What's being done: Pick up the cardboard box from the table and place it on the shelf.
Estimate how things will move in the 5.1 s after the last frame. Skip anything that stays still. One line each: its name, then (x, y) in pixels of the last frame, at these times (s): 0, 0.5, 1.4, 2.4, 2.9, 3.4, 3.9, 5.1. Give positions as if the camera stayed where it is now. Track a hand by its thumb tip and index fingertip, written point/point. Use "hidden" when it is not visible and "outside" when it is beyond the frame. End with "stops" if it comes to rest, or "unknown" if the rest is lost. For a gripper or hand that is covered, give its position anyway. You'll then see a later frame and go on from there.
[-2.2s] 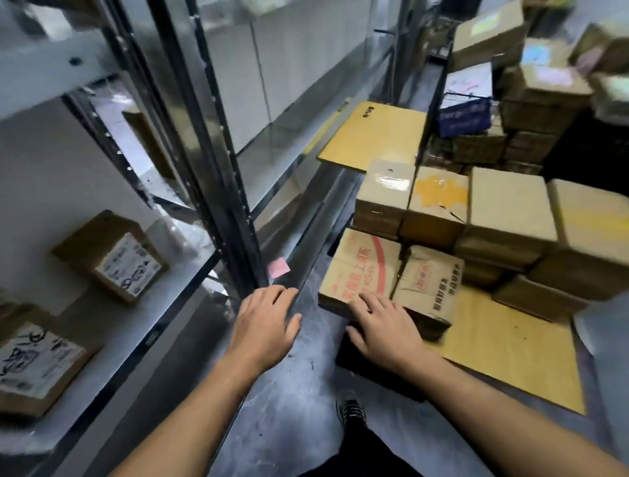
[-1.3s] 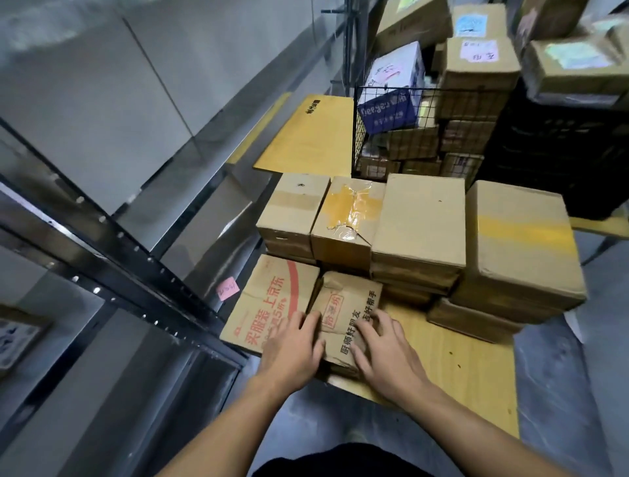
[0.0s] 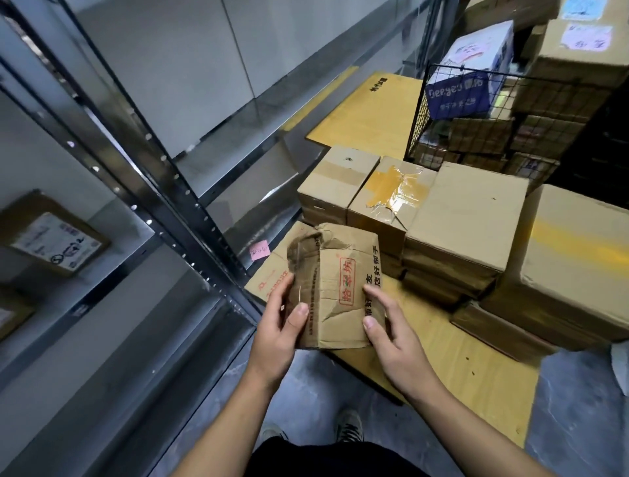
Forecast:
small crumpled cardboard box: (334, 287) (269, 306) hidden hidden hidden hidden hidden hidden
left hand: (308, 305)/(295, 275) (242, 330)/(226, 293) outside unknown
right hand: (364, 319)/(362, 285) (300, 318)/(312, 286) outside outside outside outside outside outside

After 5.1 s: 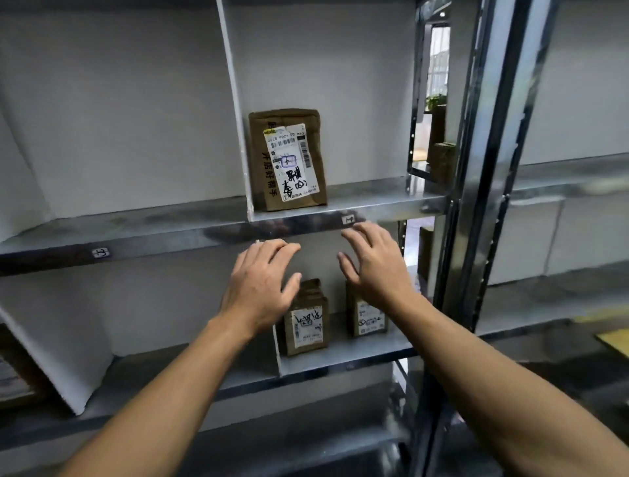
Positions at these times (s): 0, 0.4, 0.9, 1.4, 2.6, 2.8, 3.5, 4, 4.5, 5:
flat cardboard box with red stripe: outside outside outside outside (468, 462) outside (431, 454) (404, 426) (406, 256) (397, 124)
left hand: (297, 274)/(293, 245) (383, 383)/(385, 348) outside/(521, 456) outside/(558, 460) outside/(425, 441) outside/(426, 467) outside/(385, 441) outside/(362, 419) (376, 311)/(360, 268) (339, 204)/(331, 179)
right hand: (342, 255)/(346, 235) (456, 412)/(469, 391) outside outside outside outside outside/(487, 476) outside/(473, 443) (435, 312)/(467, 268) (421, 162)/(447, 128)

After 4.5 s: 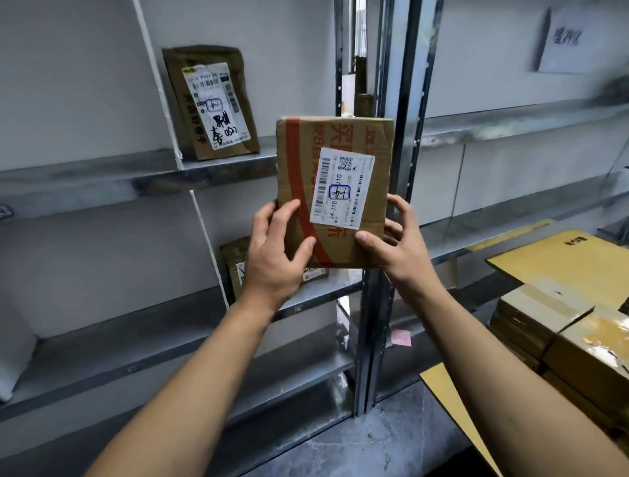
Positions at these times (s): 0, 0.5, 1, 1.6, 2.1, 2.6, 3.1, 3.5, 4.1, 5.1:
flat cardboard box with red stripe: (334, 192) (325, 63) (307, 80) (307, 87) (307, 98) stops
left hand: (310, 239)/(294, 202) (271, 146)/(261, 123) (270, 141)/(259, 124) (272, 146)/(261, 129) (289, 172)/(280, 153) (398, 324)/(394, 305) (617, 445)/(612, 411) outside outside outside
right hand: (358, 233)/(382, 195) (343, 105)/(364, 73) (327, 105)/(340, 76) (325, 112)/(337, 85) (341, 157)/(346, 146) (454, 355)/(467, 337) outside outside outside outside

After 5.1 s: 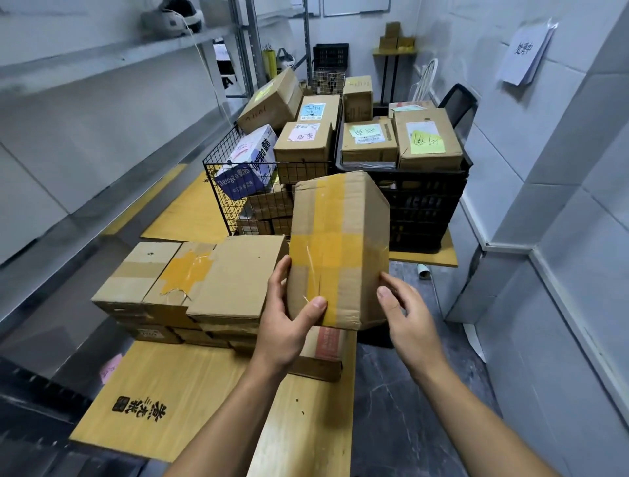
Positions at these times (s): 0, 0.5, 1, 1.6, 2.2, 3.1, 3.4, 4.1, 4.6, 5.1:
cardboard box with yellow tape band: (339, 251) (357, 241) (311, 242) (7, 372) hidden hidden hidden hidden hidden hidden
left hand: (326, 301)/(290, 255) (320, 282)/(309, 252) (286, 296)/(261, 255) outside unknown
right hand: (377, 285)/(378, 271) (397, 267)/(405, 247) (367, 262)/(367, 238) (92, 406)/(95, 331) unknown

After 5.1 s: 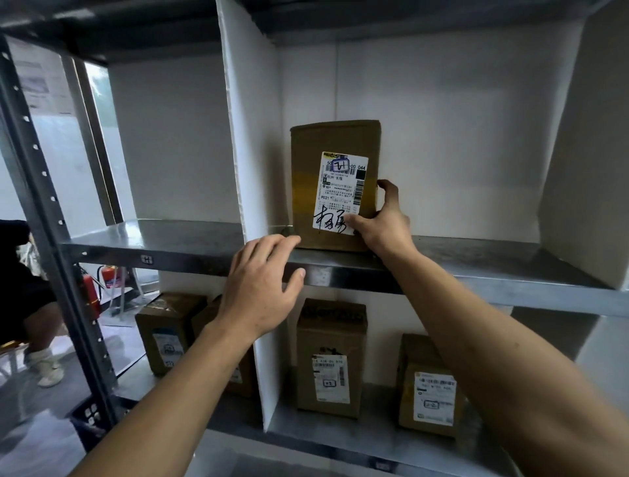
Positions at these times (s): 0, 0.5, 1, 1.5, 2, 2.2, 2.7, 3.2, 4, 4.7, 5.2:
left hand: (300, 269)/(294, 238) (295, 295)/(296, 262) (425, 433)/(433, 391) outside unknown
right hand: (345, 215)/(377, 182) (367, 238)/(387, 214) outside/(541, 449) unknown

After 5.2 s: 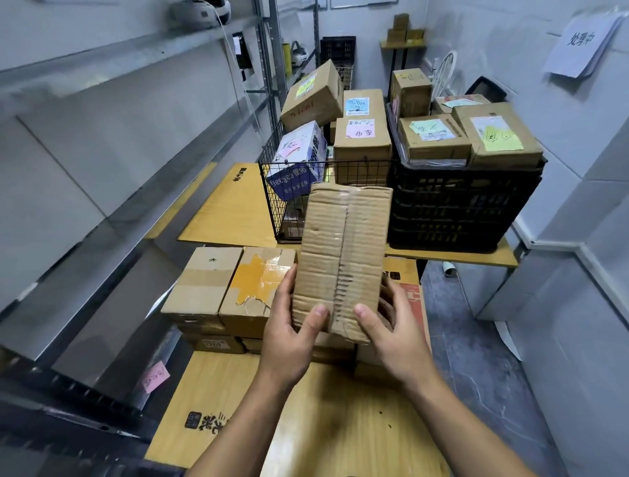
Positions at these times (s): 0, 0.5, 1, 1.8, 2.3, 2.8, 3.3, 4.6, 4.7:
plain cardboard box marked 7786: (341, 261) (352, 255) (338, 258) (337, 252) (296, 229) (85, 322) hidden hidden hidden
left hand: (326, 306)/(301, 264) (321, 295)/(306, 259) (310, 310)/(293, 273) (314, 312)/(292, 271) (271, 297)/(243, 255) outside unknown
right hand: (353, 307)/(372, 272) (394, 301)/(400, 274) (394, 298)/(389, 268) (354, 299)/(383, 256) (320, 273)/(347, 232) (136, 376)/(151, 304) unknown

